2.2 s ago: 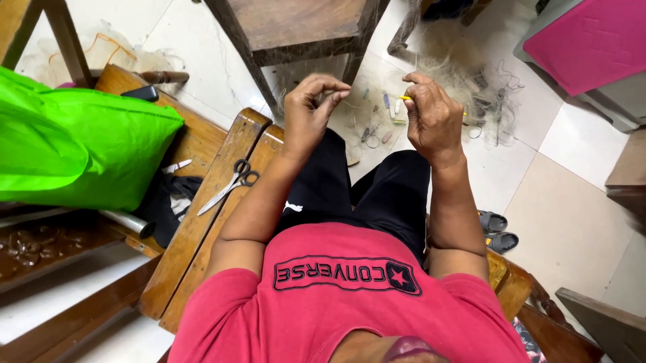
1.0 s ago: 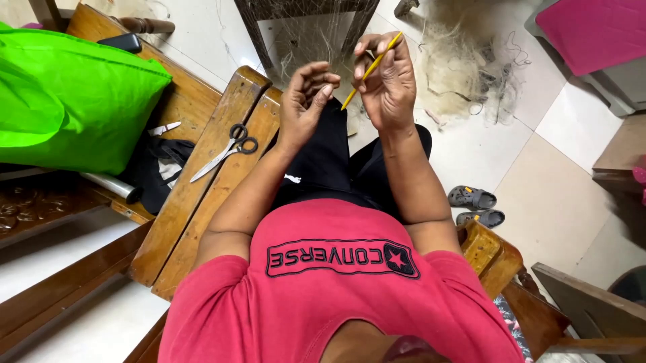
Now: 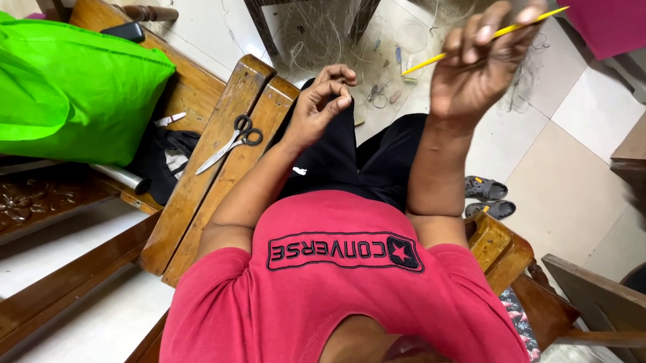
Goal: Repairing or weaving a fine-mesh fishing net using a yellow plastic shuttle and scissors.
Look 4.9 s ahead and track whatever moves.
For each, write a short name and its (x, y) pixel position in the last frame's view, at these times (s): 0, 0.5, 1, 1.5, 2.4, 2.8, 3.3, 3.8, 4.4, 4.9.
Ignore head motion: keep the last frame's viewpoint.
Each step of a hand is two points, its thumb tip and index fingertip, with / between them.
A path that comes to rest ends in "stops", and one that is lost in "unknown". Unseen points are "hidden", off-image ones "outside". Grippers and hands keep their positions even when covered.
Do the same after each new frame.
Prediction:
yellow plastic netting shuttle: (490, 36) (540, 39) (554, 54) (565, 68) (372, 94) (388, 78) (356, 71) (354, 82) stops
translucent fine-mesh fishing net: (321, 35) (318, 36) (316, 34) (316, 33) (313, 25) (309, 23) (304, 19) (301, 22) stops
left hand: (349, 100)/(349, 103) (339, 91)/(343, 95) (337, 90)/(340, 93) (337, 90)/(339, 94) (338, 94)/(339, 96) (334, 90)/(336, 88) (320, 66)/(329, 54) (326, 64)/(330, 62) (315, 59)/(321, 62) (297, 61)/(319, 60)
right hand: (506, 35)/(519, 21) (595, 31)/(623, 7) (640, 49)/(622, 60) (643, 64)/(632, 64) (348, 93)/(349, 91) (356, 71)/(358, 71) (330, 57)/(330, 56) (331, 64)/(329, 62) (333, 65)/(332, 65) (339, 64)/(339, 66)

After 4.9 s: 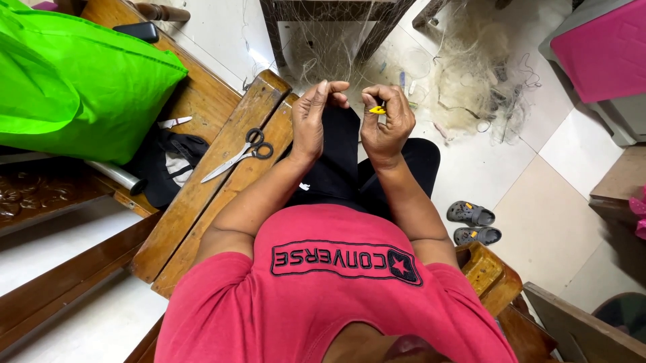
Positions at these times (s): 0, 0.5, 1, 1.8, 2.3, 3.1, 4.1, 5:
yellow plastic netting shuttle: (378, 110) (376, 110) (373, 110) (369, 108) (366, 112) (369, 64) (351, 40) (359, 58)
left hand: (322, 83)/(343, 83) (340, 87)/(344, 87) (342, 89)/(347, 90) (331, 87)/(341, 82) (342, 91)/(342, 87) (332, 93)/(335, 97) (336, 99)/(339, 103) (343, 104)/(344, 108)
right hand: (366, 92)/(366, 94) (357, 93)/(352, 94) (343, 99)/(351, 93) (347, 86)/(349, 83) (348, 89)/(349, 86) (380, 61)/(366, 52) (353, 71)/(348, 75) (366, 101)/(336, 105)

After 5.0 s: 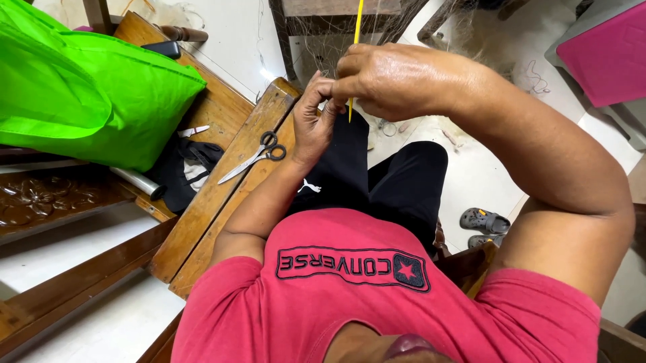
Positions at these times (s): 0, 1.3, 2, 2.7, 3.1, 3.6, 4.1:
yellow plastic netting shuttle: (355, 55) (366, 195) (378, 143) (367, 93) (350, 95) (354, 120) (379, 171)
translucent fine-mesh fishing net: (325, 48) (333, 51) (338, 55) (338, 57) (336, 56) (328, 54) (333, 50)
left hand: (341, 97)/(343, 102) (335, 90)/(337, 88) (338, 99)/(339, 101) (342, 105)/(346, 102) (346, 106)/(352, 103) (349, 98)/(351, 96) (344, 91)/(346, 90)
right hand: (363, 94)/(335, 99) (345, 189)/(334, 185) (342, 177)/(334, 125) (359, 83)/(370, 65) (335, 108)/(365, 77) (346, 143)/(348, 127) (365, 169)/(368, 146)

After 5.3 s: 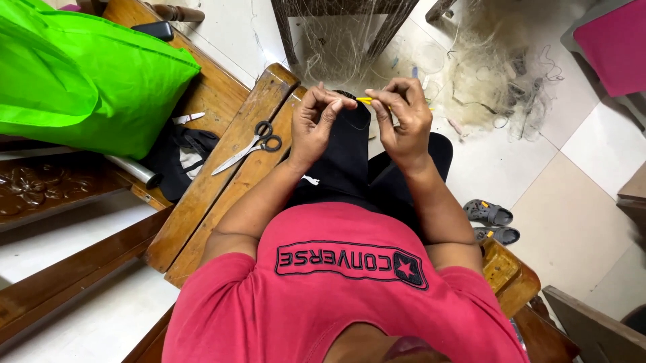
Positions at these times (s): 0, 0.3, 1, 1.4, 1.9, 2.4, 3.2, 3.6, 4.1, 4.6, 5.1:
yellow plastic netting shuttle: (389, 102) (383, 98) (449, 99) (425, 125) (490, 101) (450, 31) (383, 51) outside (381, 39) (295, 188) (301, 173)
translucent fine-mesh fishing net: (338, 48) (335, 47) (331, 45) (327, 44) (334, 39) (333, 39) (337, 40) (339, 40) (334, 40) (341, 38) (340, 34)
left hand: (342, 102)/(341, 107) (339, 101)/(338, 103) (352, 112)/(350, 110) (347, 108)/(338, 85) (348, 93)/(347, 87) (367, 96)/(370, 83) (374, 107)/(376, 90) (377, 107)/(381, 85) (378, 108)/(384, 87) (369, 105)/(372, 81) (336, 84)/(354, 82)
right hand: (375, 99)/(366, 89) (362, 98)/(364, 90) (442, 105)/(446, 94) (400, 123)/(395, 120) (458, 80)/(453, 80) (411, 38)/(397, 25) (360, 62)/(364, 71) (405, 16)/(403, 36) (379, 36)/(377, 56) (292, 195)/(292, 192) (302, 173)/(296, 176)

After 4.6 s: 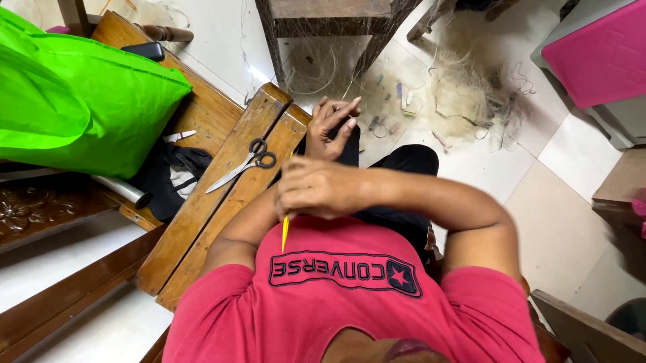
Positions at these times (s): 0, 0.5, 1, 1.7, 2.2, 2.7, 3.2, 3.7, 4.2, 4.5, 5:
yellow plastic netting shuttle: (288, 207) (293, 191) (361, 126) (371, 102) (369, 103) (356, 99) (366, 150) (315, 172) (319, 187) (335, 192) (348, 191)
translucent fine-mesh fishing net: (328, 61) (326, 58) (331, 57) (327, 57) (325, 57) (330, 58) (332, 64) (328, 61) (330, 57) (333, 56) (341, 54)
left hand: (356, 123)/(359, 101) (325, 104)/(342, 102) (337, 109)/(337, 113) (334, 107)/(334, 112) (329, 105)/(330, 108) (343, 112)/(341, 115) (348, 116)/(346, 117) (349, 112)/(339, 104) (350, 105)/(341, 97) (348, 104)/(348, 101) (358, 102)/(356, 89)
right hand: (285, 213)/(285, 210) (294, 191)/(288, 194) (363, 132)/(359, 129) (369, 97)/(370, 95) (364, 99)/(367, 96) (356, 105)/(361, 101) (360, 154)/(360, 138) (304, 177)/(299, 139) (303, 185)/(296, 152) (320, 182)/(312, 152) (330, 182)/(322, 153)

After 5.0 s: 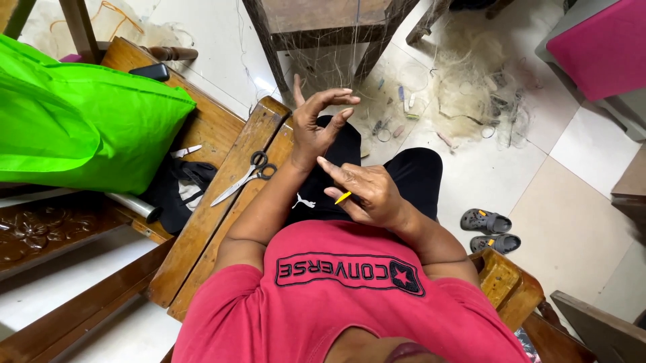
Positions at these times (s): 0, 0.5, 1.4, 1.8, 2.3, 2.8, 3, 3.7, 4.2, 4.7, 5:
yellow plastic netting shuttle: (345, 196) (364, 179) (371, 86) (327, 100) (428, 149) (405, 156) (390, 177) (354, 172) (383, 100) (344, 111) (427, 152)
translucent fine-mesh fishing net: (333, 63) (331, 61) (328, 62) (325, 62) (325, 59) (326, 60) (329, 59) (325, 65) stops
left hand: (352, 108)/(350, 96) (343, 101)/(348, 103) (335, 96)/(349, 104) (331, 106)/(346, 93) (335, 93)/(345, 105) (335, 90)/(346, 104) (341, 90)/(347, 105) (338, 119)/(337, 122) (326, 110)/(328, 117) (333, 116)/(332, 119) (341, 119)/(339, 123)
right hand: (328, 187)/(318, 160) (341, 182)/(337, 142) (356, 79)/(359, 60) (324, 105)/(323, 89) (437, 153)/(438, 146) (386, 155)/(382, 152) (370, 169)/(366, 166) (334, 190)/(321, 162) (359, 95)/(357, 84) (332, 125)/(332, 122) (443, 157)/(446, 151)

